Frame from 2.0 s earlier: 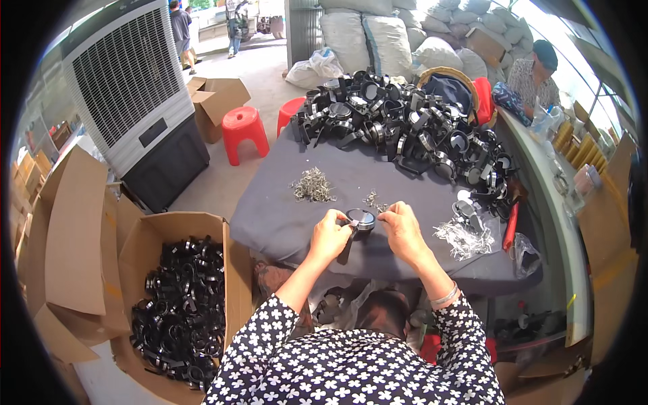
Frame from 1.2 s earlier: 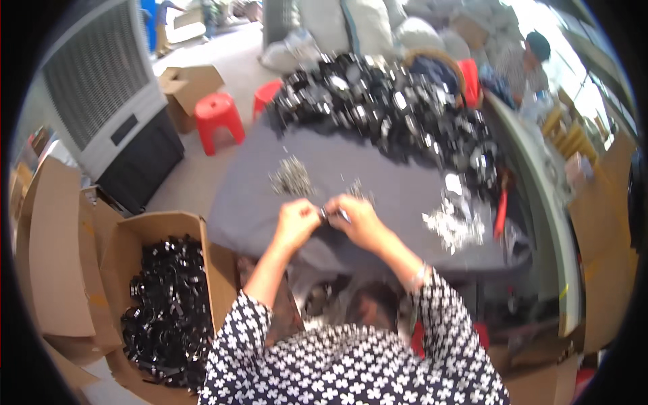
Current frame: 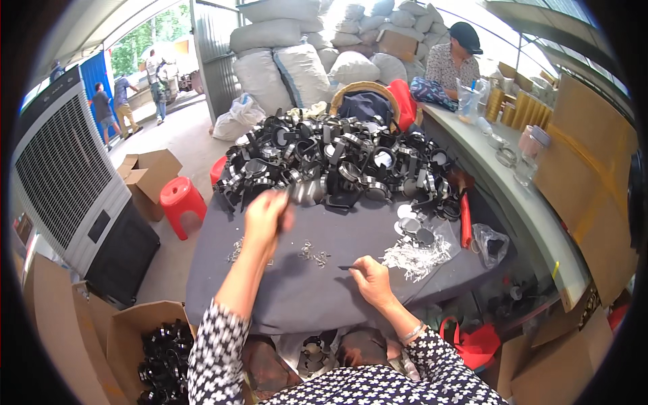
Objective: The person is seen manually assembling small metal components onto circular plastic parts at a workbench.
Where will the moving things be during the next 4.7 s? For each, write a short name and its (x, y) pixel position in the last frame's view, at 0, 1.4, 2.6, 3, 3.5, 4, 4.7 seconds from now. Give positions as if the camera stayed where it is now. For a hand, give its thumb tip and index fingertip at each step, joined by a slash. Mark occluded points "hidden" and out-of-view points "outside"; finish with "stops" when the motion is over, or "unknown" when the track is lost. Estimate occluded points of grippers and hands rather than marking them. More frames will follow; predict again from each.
black plastic ring with handle and steel band: hidden hidden hidden hidden hidden (196, 391) (276, 319)
thin dark hand tool: (347, 267) hidden hidden hidden hidden hidden (311, 326)
left hand: (285, 198)/(289, 198) outside (236, 394)/(238, 392) (240, 400)/(240, 399) (231, 385)/(225, 382) (195, 388)/(201, 391) (254, 295)/(259, 314)
right hand: (354, 268)/(358, 266) (379, 310)/(376, 305) (346, 352)/(345, 355) (323, 350)/(326, 355) (336, 329)/(335, 327) (325, 339)/(324, 334) (317, 336)/(310, 325)

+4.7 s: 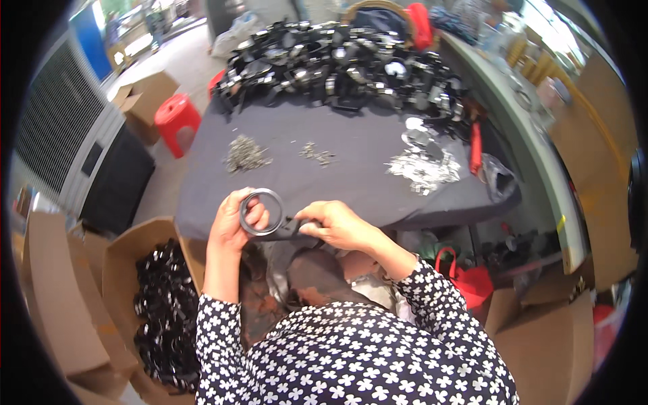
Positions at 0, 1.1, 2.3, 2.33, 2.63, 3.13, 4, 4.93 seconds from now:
black plastic ring with handle and steel band: (261, 212) (294, 176) (296, 177) (294, 178) (296, 174) (285, 175) stops
round shiny lid disc: hidden hidden hidden hidden (399, 124) (374, 177) (367, 164) (282, 168)
left hand: (242, 187)/(245, 206) (294, 193)/(287, 173) (294, 195)/(286, 174) (293, 195)/(286, 174) (298, 191)/(288, 168) (289, 192)/(273, 170) (288, 192)/(277, 170) (292, 193)/(282, 170)
right hand: (300, 230)/(294, 219) (423, 136)/(427, 136) (413, 134)/(405, 129) (412, 133)/(405, 128) (416, 126)/(415, 125) (359, 201)/(361, 198) (372, 184)/(369, 179) (293, 184)/(293, 178)

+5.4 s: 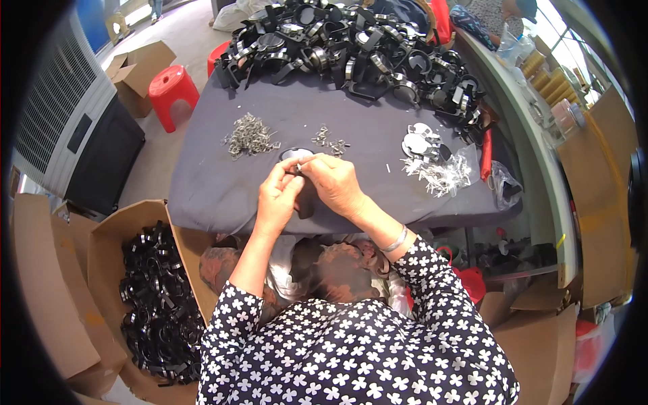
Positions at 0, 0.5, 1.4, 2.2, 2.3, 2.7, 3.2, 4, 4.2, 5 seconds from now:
small metal hinge pin: hidden hidden hidden hidden hidden hidden hidden hidden (372, 160) (302, 168)
right hand: (307, 174)/(310, 171) (324, 125)/(322, 118) (321, 144)/(321, 141) (321, 170)/(322, 167) (317, 170)/(319, 166) (311, 171)/(313, 168) (361, 166)/(359, 162) (388, 167)/(390, 163) (375, 167)/(373, 162) (309, 167)/(310, 169)

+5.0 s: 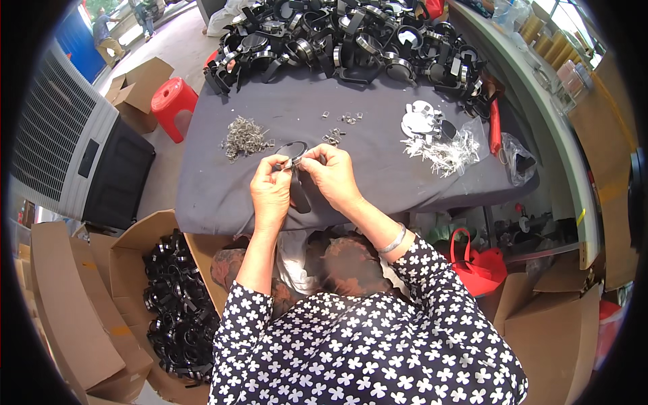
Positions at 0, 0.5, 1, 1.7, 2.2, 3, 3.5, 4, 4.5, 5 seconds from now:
black plastic ring with handle and steel band: (293, 156) (292, 156) (292, 169) (285, 164) (301, 167) (290, 168) (284, 177) (285, 171) (283, 38) hidden
round shiny lid disc: (291, 151) (291, 151) (288, 153) (285, 158) (300, 161) (287, 161) (286, 162) (285, 163) hidden hidden
thin dark hand tool: hidden hidden hidden hidden hidden hidden hidden (299, 156) (341, 164) hidden
left hand: (290, 167)/(287, 160) (286, 169)/(288, 164) (285, 169)/(286, 162) (277, 170)/(273, 166) (283, 171)/(279, 169) (286, 172)/(284, 174) (283, 185)/(277, 174) (269, 174)/(267, 175) (296, 64)/(276, 46) (198, 321)/(196, 319)
right hand: (303, 161)/(304, 163) (303, 165)/(305, 166) (297, 168)/(304, 164) (297, 171)/(301, 163) (314, 189)/(325, 182) (298, 175)/(293, 167) (290, 175)/(288, 163) (306, 158)/(310, 153) (341, 167)/(349, 163) (353, 160)/(354, 160)

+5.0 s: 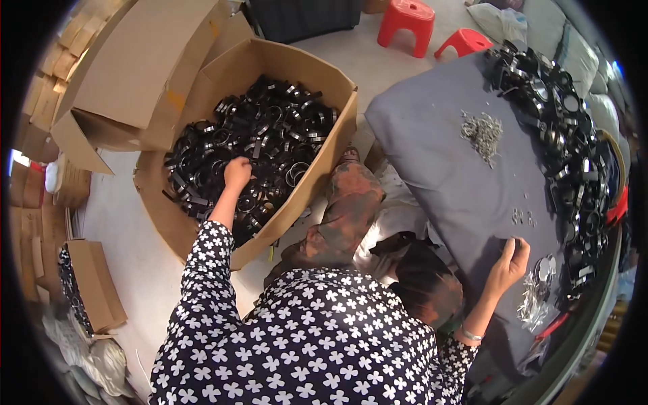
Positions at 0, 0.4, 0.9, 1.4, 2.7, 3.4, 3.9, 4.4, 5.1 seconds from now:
black plastic ring with handle and steel band: (298, 174) (299, 175) (299, 175) hidden (479, 193) (504, 195) stops
round shiny lid disc: hidden hidden hidden hidden hidden hidden (539, 253) (507, 247) (516, 194)
left hand: (248, 165)/(248, 161) (294, 176)/(288, 166) (303, 178)/(295, 172) (301, 174)/(299, 169) (494, 171)/(491, 173) (492, 204)/(497, 182) (491, 200)/(498, 178) (491, 201)/(499, 176) (492, 211)/(498, 168)
right hand: (513, 240)/(512, 240) (516, 244)/(515, 244) (516, 244)/(517, 241) (509, 241)/(513, 238) (478, 243)/(477, 236) (556, 246)/(556, 245) (552, 263)/(554, 258) (508, 269)/(512, 263) (521, 217)/(525, 216)

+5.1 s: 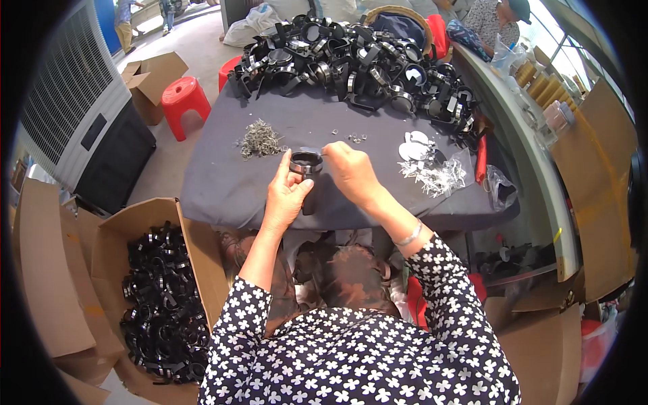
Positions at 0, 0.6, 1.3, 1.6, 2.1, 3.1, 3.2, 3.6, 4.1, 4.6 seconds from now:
small metal spring: hidden hidden hidden (330, 136) (305, 167) hidden hidden hidden hidden hidden
small metal hinge pin: hidden hidden hidden hidden hidden hidden hidden (356, 168) (307, 172) (302, 169)
left hand: (311, 182)/(289, 152) (314, 184)/(302, 158) (301, 175)/(304, 167) (301, 173)/(303, 165) (302, 170)/(305, 163) (299, 171)/(300, 163) stops
right hand: (332, 160)/(332, 156) (318, 177)/(317, 171) (335, 130)/(342, 130) (333, 140)/(337, 136) (314, 173)/(318, 171) (402, 176)/(404, 176) (401, 176)/(404, 176) (363, 172)/(360, 167) (316, 174)/(312, 170) (309, 168)/(310, 158)

